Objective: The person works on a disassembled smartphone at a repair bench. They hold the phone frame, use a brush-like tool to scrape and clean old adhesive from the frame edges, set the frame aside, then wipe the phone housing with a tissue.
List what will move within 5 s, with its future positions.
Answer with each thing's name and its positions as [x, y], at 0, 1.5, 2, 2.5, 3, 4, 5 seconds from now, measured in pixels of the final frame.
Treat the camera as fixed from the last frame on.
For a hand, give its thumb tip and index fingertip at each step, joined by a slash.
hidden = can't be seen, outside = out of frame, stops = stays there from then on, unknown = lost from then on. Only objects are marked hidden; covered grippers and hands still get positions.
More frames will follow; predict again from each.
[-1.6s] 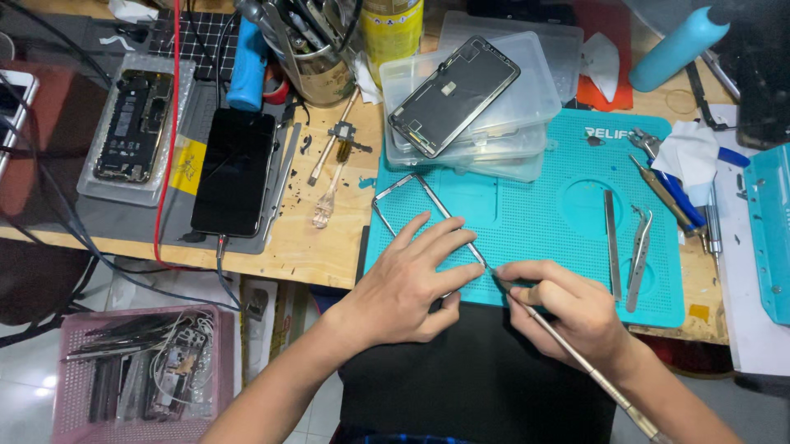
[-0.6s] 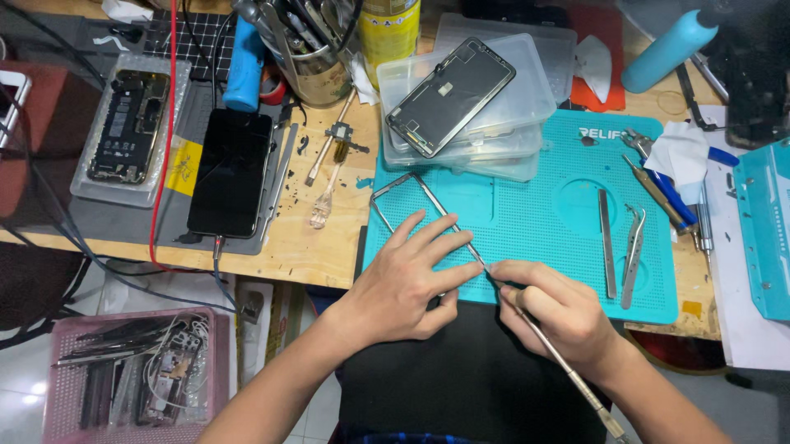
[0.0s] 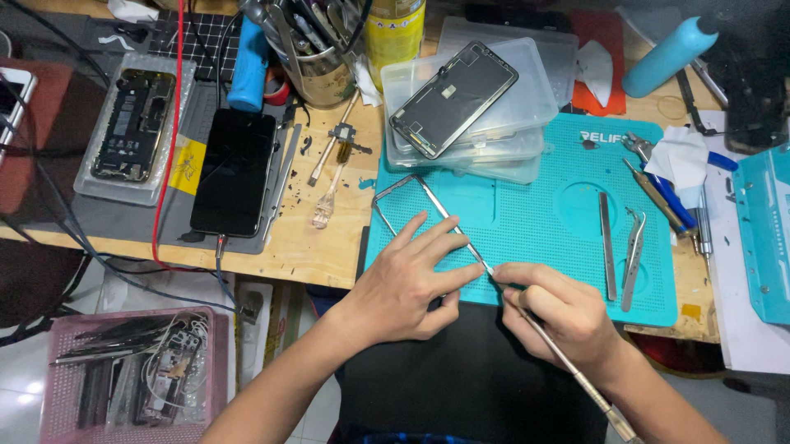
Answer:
long metal scraper tool: [562, 355] [555, 358] [557, 357] [555, 353] [542, 360] [543, 353] [556, 369]
left hand: [453, 295]/[477, 269] [452, 293]/[478, 270] [453, 291]/[480, 270] [456, 295]/[478, 270] [465, 295]/[476, 264] [464, 293]/[475, 265] [469, 305]/[480, 280]
right hand: [503, 299]/[518, 301] [500, 299]/[514, 296] [500, 297]/[511, 294] [496, 292]/[507, 287] [494, 292]/[501, 284] [491, 286]/[501, 280] [505, 307]/[518, 305]

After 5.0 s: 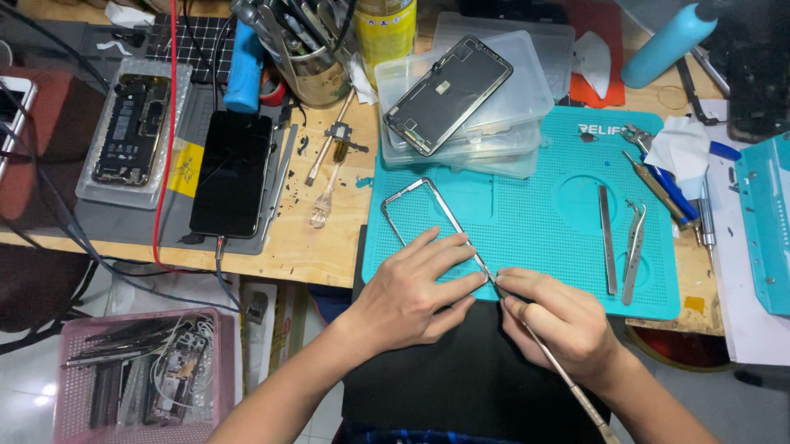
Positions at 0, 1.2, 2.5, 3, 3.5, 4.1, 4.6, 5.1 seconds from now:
thin phone bezel frame: [437, 247] [437, 249] [437, 247] [398, 229] [462, 270] [465, 296] [456, 289] [452, 289]
long metal scraper tool: [555, 365] [548, 359] [553, 357] [617, 187] [542, 205] [552, 199] stops
left hand: [467, 302]/[478, 277] [468, 302]/[481, 277] [468, 300]/[479, 276] [389, 266]/[386, 254] [392, 235]/[410, 227] [419, 235]/[433, 227] [433, 237]/[442, 228] [428, 233]/[436, 228]
right hand: [504, 304]/[516, 301] [497, 297]/[507, 292] [495, 292]/[506, 289] [564, 231]/[573, 230] [527, 229]/[516, 214] [490, 225]/[486, 230] [477, 236]/[480, 229] [470, 238]/[475, 233]

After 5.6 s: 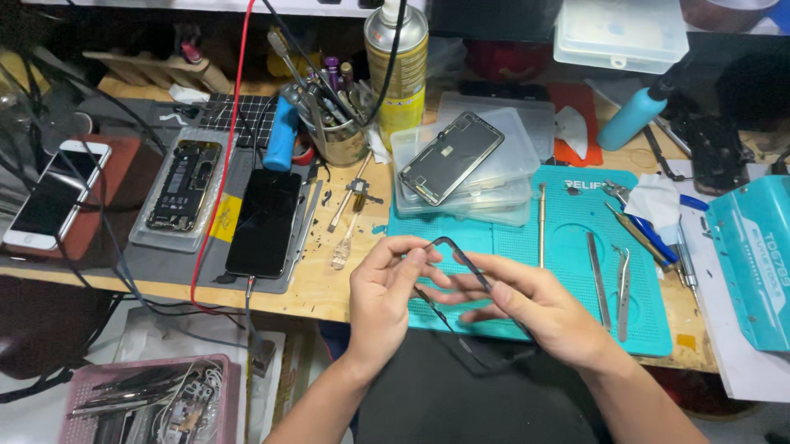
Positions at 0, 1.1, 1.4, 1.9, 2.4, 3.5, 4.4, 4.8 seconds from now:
thin phone bezel frame: [473, 305] [503, 275] [495, 280] [496, 280] [469, 295] [465, 160] [476, 159] [476, 159]
phone display panel: [452, 158] [452, 158] [452, 158] [452, 158] [456, 160] [414, 219] [492, 237] [344, 209]
white tissue: [654, 200] [654, 200] [654, 200] [654, 200] [654, 200] [654, 200] [602, 197] outside
left hand: [418, 255]/[428, 247] [475, 308]/[450, 203] [473, 317]/[455, 213] [454, 201]/[406, 124] [445, 200]/[422, 108] [393, 274]/[357, 178] [463, 282]/[454, 196] [340, 262]/[286, 182]
right hand: [493, 285]/[458, 259] [505, 310]/[533, 234] [507, 323]/[526, 240] [513, 328]/[528, 238] [485, 307]/[501, 245] [487, 193]/[480, 130] [612, 192]/[627, 194] [397, 28]/[385, 18]

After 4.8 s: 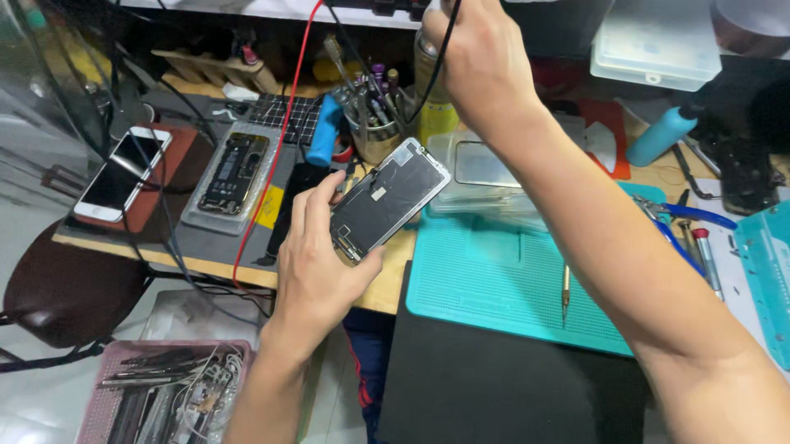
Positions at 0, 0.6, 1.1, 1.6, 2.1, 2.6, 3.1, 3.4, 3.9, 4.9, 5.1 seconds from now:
phone display panel: [386, 200] [403, 231] [466, 262] [472, 267] [472, 265] [473, 265] [467, 263] stops
white tissue: [433, 12] [466, 129] [492, 220] [483, 293] [496, 292] [500, 294] [472, 291] [475, 289] [449, 286] [479, 288] [448, 287]
left hand: [378, 249]/[338, 171] [382, 274]/[373, 199] [437, 291]/[453, 221] [456, 281]/[465, 233] [463, 294]/[465, 232] [458, 293]/[464, 231] [433, 290]/[441, 222] [421, 287]/[432, 222] stops

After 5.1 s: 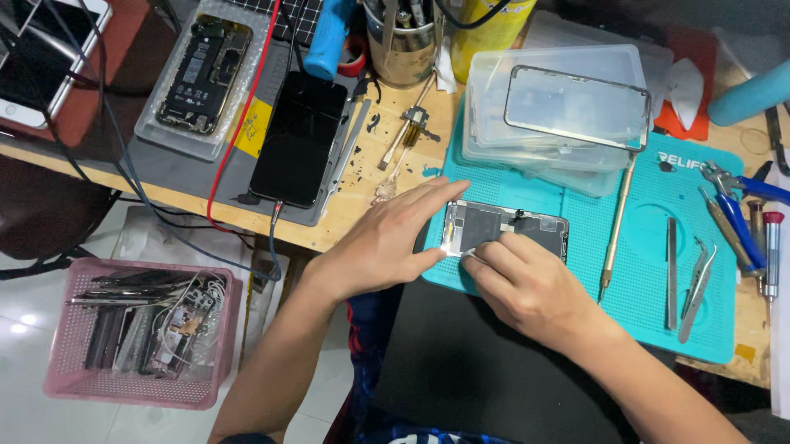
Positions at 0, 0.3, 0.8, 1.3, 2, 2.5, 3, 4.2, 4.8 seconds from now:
white tissue: [469, 254] [515, 261] [504, 261] [532, 268] [539, 268] [562, 272] [510, 265] [538, 271] [541, 265]
left hand: [440, 251]/[462, 181] [441, 252]/[461, 180] [459, 265]/[476, 186] [499, 268]/[525, 194] [497, 265]/[528, 195] [497, 265]/[528, 194] [452, 232]/[486, 176] [449, 229]/[474, 178] [466, 249]/[483, 185]
right hand: [486, 282]/[473, 263] [529, 289]/[510, 268] [520, 289]/[506, 265] [540, 297]/[530, 272] [548, 297]/[539, 275] [558, 298]/[549, 273] [523, 298]/[510, 270] [544, 303]/[533, 273] [543, 294]/[536, 269]

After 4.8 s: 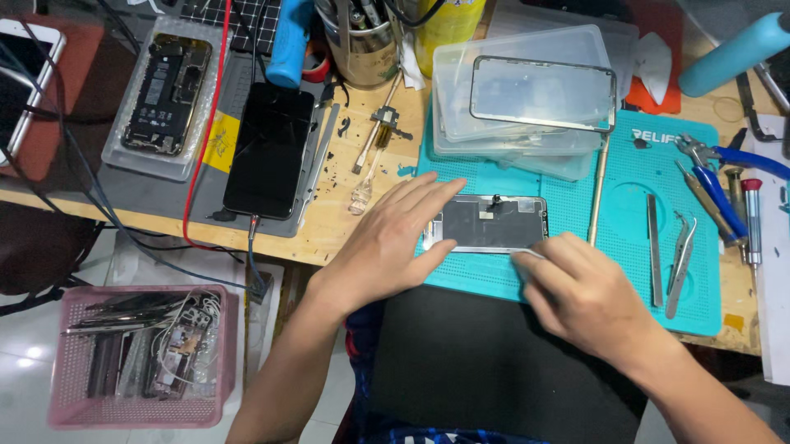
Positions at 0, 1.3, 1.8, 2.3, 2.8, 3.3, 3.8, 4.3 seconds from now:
white tissue: [523, 253] [496, 248] [503, 247] [546, 251] [564, 253] [561, 258] [547, 263] [537, 261]
left hand: [448, 244]/[457, 178] [469, 251]/[494, 187] [464, 254]/[491, 182] [453, 253]/[487, 180] [482, 259]/[504, 177] [503, 261]/[532, 175] stops
right hand: [529, 282]/[519, 257] [512, 275]/[497, 251] [513, 277]/[497, 249] [553, 281]/[537, 255] [561, 280]/[548, 254] [568, 290]/[556, 263] [547, 293]/[540, 269] [545, 293]/[537, 268]

